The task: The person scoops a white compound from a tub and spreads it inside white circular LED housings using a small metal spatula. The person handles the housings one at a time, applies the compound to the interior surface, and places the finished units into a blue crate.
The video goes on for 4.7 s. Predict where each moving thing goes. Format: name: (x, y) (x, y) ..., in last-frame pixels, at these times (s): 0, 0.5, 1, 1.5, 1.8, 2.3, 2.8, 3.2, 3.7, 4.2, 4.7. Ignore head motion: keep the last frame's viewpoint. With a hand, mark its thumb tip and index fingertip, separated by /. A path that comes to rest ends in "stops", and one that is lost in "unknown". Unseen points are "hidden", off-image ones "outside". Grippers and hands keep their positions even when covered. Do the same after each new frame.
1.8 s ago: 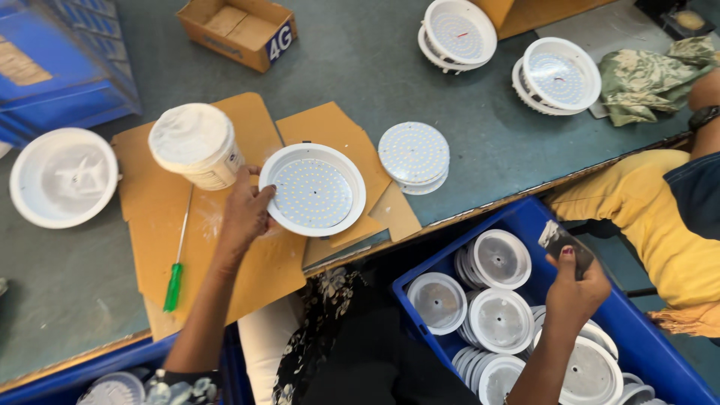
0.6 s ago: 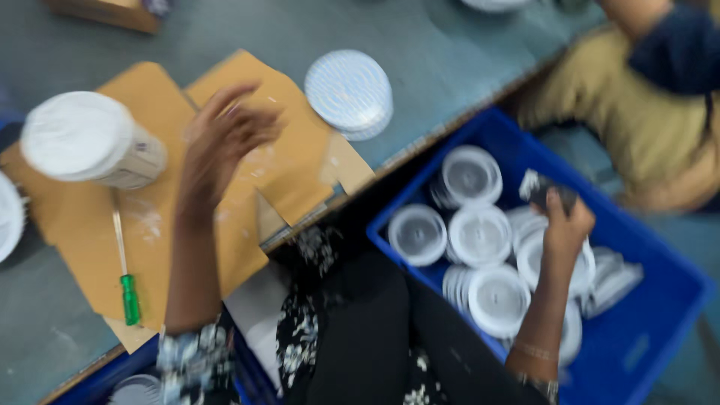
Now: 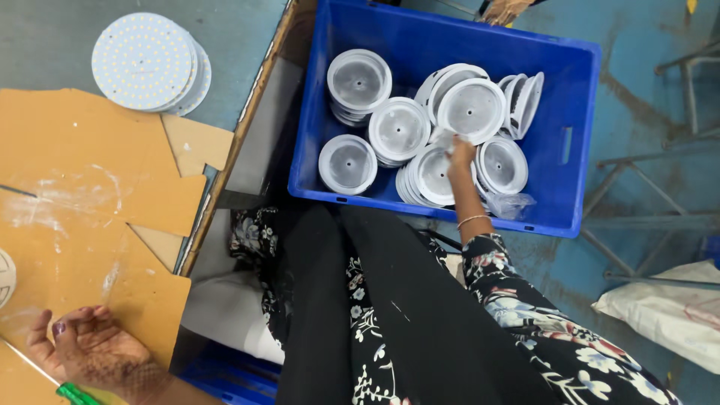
small metal spatula: (447, 141) (483, 129) (485, 98) (244, 73) (83, 189) outside outside outside outside outside outside
white round housing: (471, 110) (472, 110) (468, 102) (194, 124) (89, 250) (83, 250) (87, 245) (93, 240) (93, 238) (95, 235) (97, 234)
left hand: (63, 329)/(46, 322) (80, 316)/(76, 313) (84, 307)/(81, 303) (32, 293)/(55, 239) (59, 276)/(52, 240) (74, 277)/(26, 247) (73, 274)/(38, 245) (76, 271)/(47, 244) (74, 270)/(45, 241) (71, 266)/(52, 238) (50, 263)/(48, 236)
right hand: (455, 130)/(455, 129) (492, 111)/(490, 113) (489, 85)/(495, 84) (266, 55)/(272, 54) (70, 185)/(74, 182) outside outside outside outside outside outside

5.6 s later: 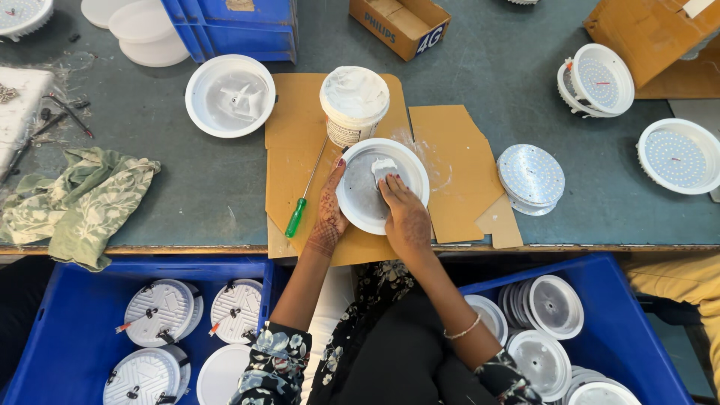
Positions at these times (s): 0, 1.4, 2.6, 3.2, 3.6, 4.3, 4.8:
small metal spatula: (386, 175) (400, 215) (403, 244) (415, 239) (408, 218) (407, 215) (415, 185)
white round housing: (382, 187) (406, 200) (405, 208) (401, 208) (397, 206) (400, 210) (403, 216)
left hand: (341, 164)/(353, 153) (394, 166)/(400, 154) (395, 178)/(392, 163) (389, 178)/(387, 164) (383, 176)/(381, 162) (385, 183)/(384, 166) (387, 193)/(386, 175)
right hand: (394, 208)/(382, 178) (400, 213)/(394, 194) (401, 250)/(399, 233) (411, 236)/(404, 223) (408, 219)/(400, 206) (409, 219)/(410, 204) (407, 189)/(412, 186)

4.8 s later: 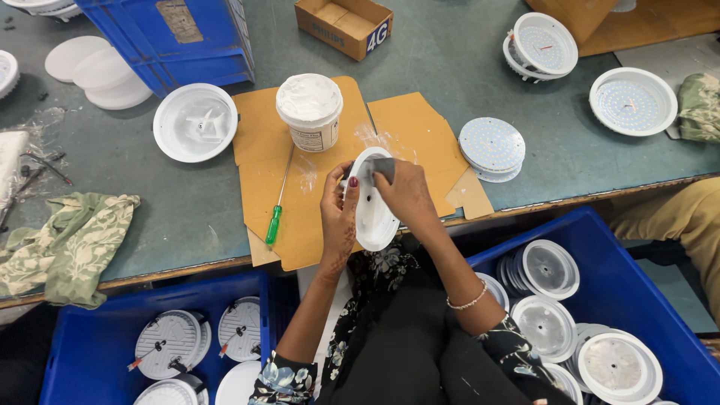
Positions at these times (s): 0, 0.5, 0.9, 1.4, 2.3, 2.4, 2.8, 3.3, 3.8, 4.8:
small metal spatula: (382, 170) (394, 174) (368, 224) (394, 211) (381, 229) (387, 227) (373, 219) (443, 193) (546, 205) (503, 187)
white round housing: (375, 199) (373, 199) (371, 194) (372, 195) (374, 199) (371, 199) (368, 196) (380, 179) (375, 174) (375, 174)
round LED board: (492, 145) (492, 145) (492, 145) (492, 145) (492, 145) (492, 145) (492, 145) (492, 145) (495, 146) (395, 180)
left hand: (355, 180)/(353, 165) (353, 180)/(352, 165) (350, 175)/(352, 162) (352, 172)/(353, 159) (350, 182)/(347, 167) (348, 181)/(345, 167) (336, 175)/(338, 164) (333, 148)/(342, 147) (481, 168)/(462, 127) (338, 171)/(407, 154)
right hand: (375, 175)/(380, 171) (385, 176)/(387, 172) (373, 229)/(356, 208) (401, 218)/(390, 200) (385, 236)/(382, 219) (389, 235)/(384, 220) (386, 229)/(375, 213) (449, 192)/(441, 186) (553, 209)/(548, 201) (512, 197)/(506, 185)

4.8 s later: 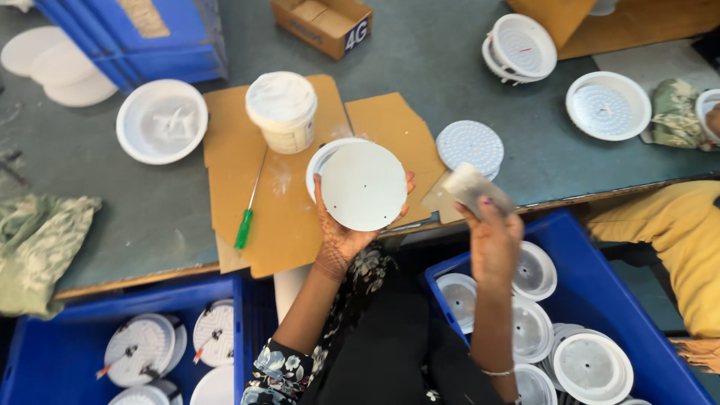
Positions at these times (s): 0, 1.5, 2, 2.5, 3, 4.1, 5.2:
small metal spatula: (477, 191) (291, 97) (271, 86) (291, 78) (309, 84) (350, 196) (357, 184)
round LED board: (363, 186) (271, 193) (272, 194) (271, 194) (269, 176) (292, 197) (322, 209)
left hand: (309, 174)/(381, 157) (227, 199)/(293, 161) (228, 198)/(296, 162) (226, 200)/(291, 160) (229, 179)/(284, 144) (263, 198)/(305, 165) (311, 207)/(327, 178)
right hand: (485, 201)/(480, 189) (292, 103)/(284, 94) (271, 100)/(264, 80) (290, 77)/(294, 65) (315, 86)/(306, 75) (344, 195)/(331, 180) (347, 188)/(347, 174)

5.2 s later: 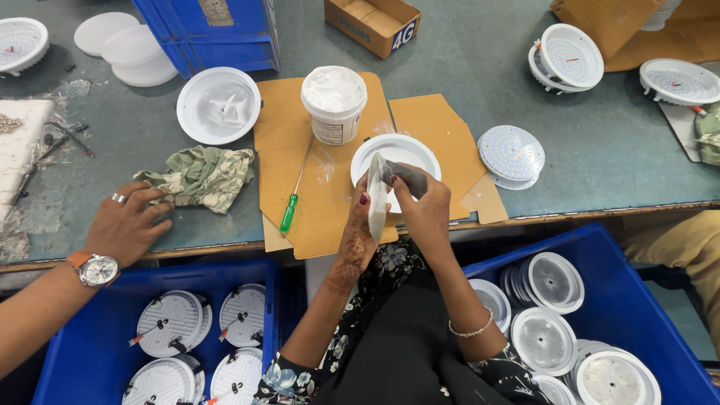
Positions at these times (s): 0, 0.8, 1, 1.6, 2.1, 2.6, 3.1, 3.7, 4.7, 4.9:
small metal spatula: (405, 178) (385, 198) (388, 227) (392, 230) (428, 207) (392, 209) (389, 204) (408, 182) (404, 194) (399, 199)
left hand: (362, 195)/(373, 170) (345, 177)/(375, 174) (337, 175)/(373, 170) (343, 174)/(391, 176) (330, 181)/(378, 176) (336, 187)/(369, 174) (334, 186)/(372, 171) (354, 201)/(374, 181) (355, 208)/(378, 190) (359, 204)/(381, 188)
right hand: (395, 180)/(395, 168) (380, 198)/(372, 185) (389, 224)/(375, 213) (395, 231)/(381, 225) (421, 209)/(416, 199) (396, 217)/(390, 204) (397, 211)/(387, 197) (398, 183)/(402, 180) (394, 198)/(394, 189) (388, 200)/(390, 187)

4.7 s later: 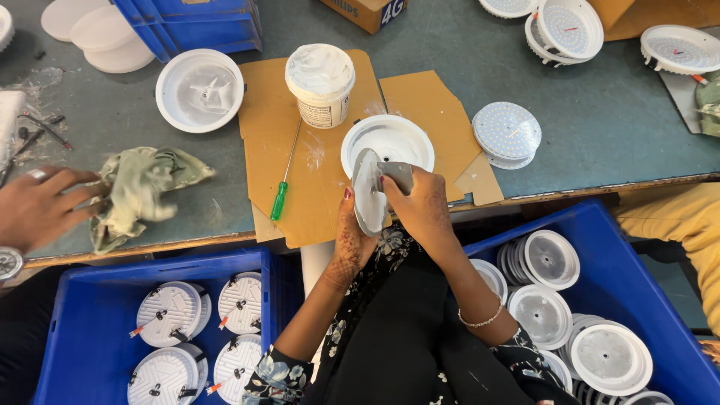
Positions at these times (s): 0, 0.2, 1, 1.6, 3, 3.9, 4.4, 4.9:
small metal spatula: (395, 177) (389, 181) (389, 229) (401, 198) (545, 156) (560, 134) (555, 139) (551, 141)
white round housing: (387, 156) (387, 156) (387, 156) (387, 156) (387, 156) (397, 145) (445, 42) outside
round LED board: (369, 191) (372, 192) (372, 187) (374, 188) (394, 157) (397, 148) (445, 45) outside
left hand: (346, 192)/(369, 173) (350, 188)/(373, 170) (332, 172)/(380, 161) (331, 173)/(375, 161) (414, 183)/(390, 130) (366, 155)/(362, 149) (429, 52)/(420, 51) (495, 3)/outside
right hand: (385, 180)/(385, 171) (378, 184)/(380, 169) (394, 225)/(380, 212) (401, 199)/(390, 185) (539, 158)/(544, 147) (560, 137)/(565, 128) (554, 141)/(558, 133) (551, 146)/(556, 138)

